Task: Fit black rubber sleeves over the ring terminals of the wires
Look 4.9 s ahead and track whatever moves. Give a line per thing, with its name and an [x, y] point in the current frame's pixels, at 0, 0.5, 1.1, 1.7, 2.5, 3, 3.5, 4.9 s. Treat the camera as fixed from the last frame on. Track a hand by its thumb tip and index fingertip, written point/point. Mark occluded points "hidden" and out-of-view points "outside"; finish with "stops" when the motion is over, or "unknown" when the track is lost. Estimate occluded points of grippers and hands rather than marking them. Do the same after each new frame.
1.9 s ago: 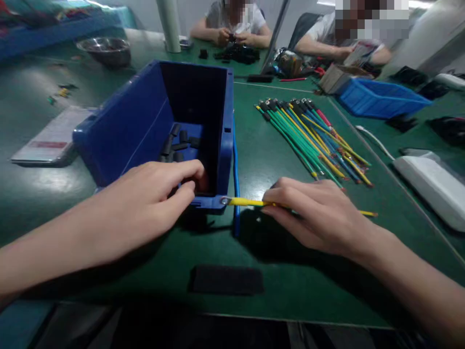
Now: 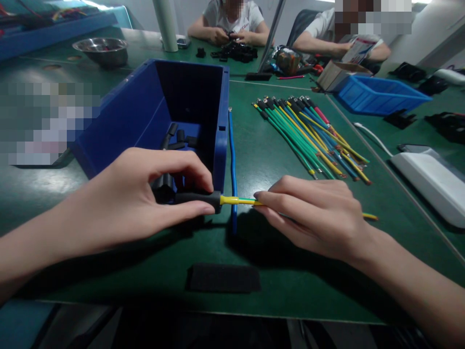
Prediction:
yellow-green wire with ring terminal: [258, 203] [252, 206] [264, 199] [267, 204] [275, 206] [270, 207] [266, 209] [274, 212]
black rubber sleeve: [201, 201] [210, 202] [221, 197] [232, 202] [238, 205] [244, 207] [240, 209] [246, 213]
left hand: [215, 196]/[205, 195] [221, 202]/[220, 201] [200, 177]/[187, 191] [219, 204]/[204, 205] [224, 205]/[216, 198] [226, 221]/[212, 204] [223, 224]/[205, 212] [218, 208]/[218, 210]
right hand: [262, 201]/[261, 207] [260, 203]/[259, 211] [268, 194]/[265, 201] [265, 199]/[269, 212] [256, 217]/[255, 199] [253, 215]/[250, 201] [255, 213]/[247, 198] [251, 216]/[251, 209]

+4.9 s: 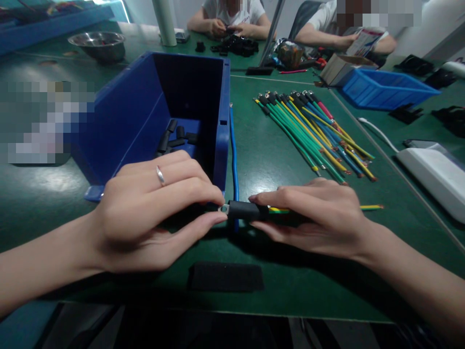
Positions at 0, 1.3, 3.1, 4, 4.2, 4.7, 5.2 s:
yellow-green wire with ring terminal: [278, 209] [275, 195] [279, 172] [297, 198] [282, 177] [269, 175] [272, 164]
black rubber sleeve: [248, 210] [242, 196] [226, 130] [253, 140] [247, 130] [240, 127] [249, 117]
left hand: [219, 206]/[219, 208] [210, 188]/[207, 204] unknown
right hand: [253, 214]/[253, 206] [282, 189]/[259, 185] [272, 182]/[262, 183] [276, 172]/[264, 151] [271, 176]/[260, 153] [275, 184]/[258, 170] [278, 188]/[261, 164]

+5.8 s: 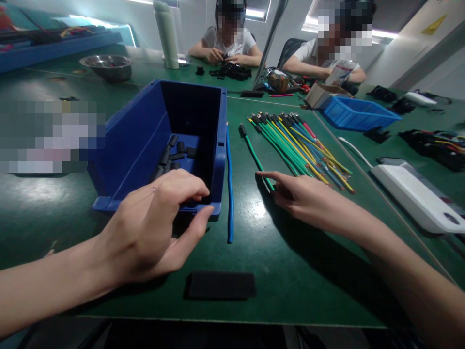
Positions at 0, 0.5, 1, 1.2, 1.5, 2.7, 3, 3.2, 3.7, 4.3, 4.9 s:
yellow-green wire with ring terminal: [262, 172] [263, 161] [271, 154] [267, 147] stops
black rubber sleeve: [243, 130] [244, 123] [247, 119] stops
blue wire with ring terminal: [230, 182] [230, 182] [230, 182] [230, 182] [230, 182] [268, 177] [271, 182] [274, 183] [261, 186] [263, 189] [309, 225]
left hand: [204, 207]/[207, 196] [196, 204]/[209, 199] [191, 205]/[212, 207] [190, 210]/[217, 212] [192, 214]/[216, 219] [206, 191]/[191, 204] [209, 195]/[204, 194] [207, 192]/[196, 211] [205, 194]/[197, 205] [209, 200]/[195, 207] [210, 209]/[196, 206]
right hand: [274, 195]/[257, 176] [273, 181]/[262, 170] [281, 173]/[276, 165] [280, 172]/[277, 165] [245, 207]/[235, 179] [283, 190]/[261, 170] [288, 194]/[283, 194] [276, 189]/[270, 185] [267, 190]/[249, 180] [258, 191]/[251, 181] [251, 204]/[257, 207]

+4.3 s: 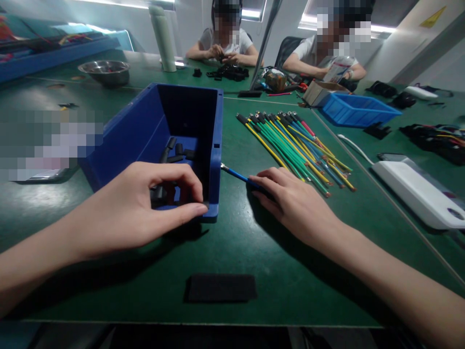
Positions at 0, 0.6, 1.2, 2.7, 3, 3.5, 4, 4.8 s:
blue wire with ring terminal: [262, 189] [307, 225] [317, 228] [303, 225] [295, 226] [298, 223] [297, 210] [293, 215]
black rubber sleeve: [193, 203] [193, 207] [195, 207] [212, 210] [211, 213] [214, 215] [222, 198] [234, 212]
left hand: [206, 202]/[193, 209] [208, 211]/[195, 208] [215, 208]/[207, 208] [207, 224]/[225, 212] [193, 219]/[227, 208] [207, 222]/[224, 211] [198, 200]/[202, 190] [212, 211]/[220, 203]
right hand: [257, 191]/[250, 181] [250, 205]/[256, 207] [263, 207]/[255, 206] [258, 219]/[242, 211] [255, 223]/[241, 212] [253, 217]/[254, 223] [257, 201]/[258, 202] [256, 214]/[249, 207]

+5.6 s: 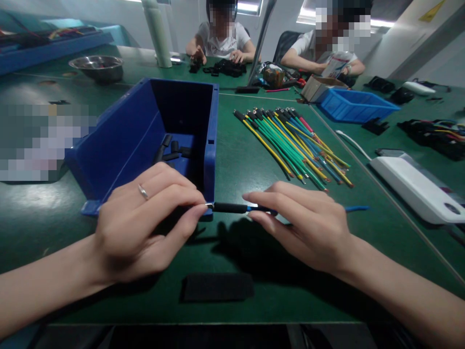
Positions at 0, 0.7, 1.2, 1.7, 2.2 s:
black rubber sleeve: [230, 207] [229, 203] [224, 206] [225, 207] [220, 209]
left hand: [197, 199]/[203, 208] [191, 201]/[214, 192] [198, 200]/[212, 200] [195, 198]/[205, 207] [189, 200]/[198, 213]
right hand: [250, 208]/[245, 204] [253, 202]/[244, 203] [255, 203]/[235, 198] [255, 210]/[233, 197] [253, 214]/[226, 204]

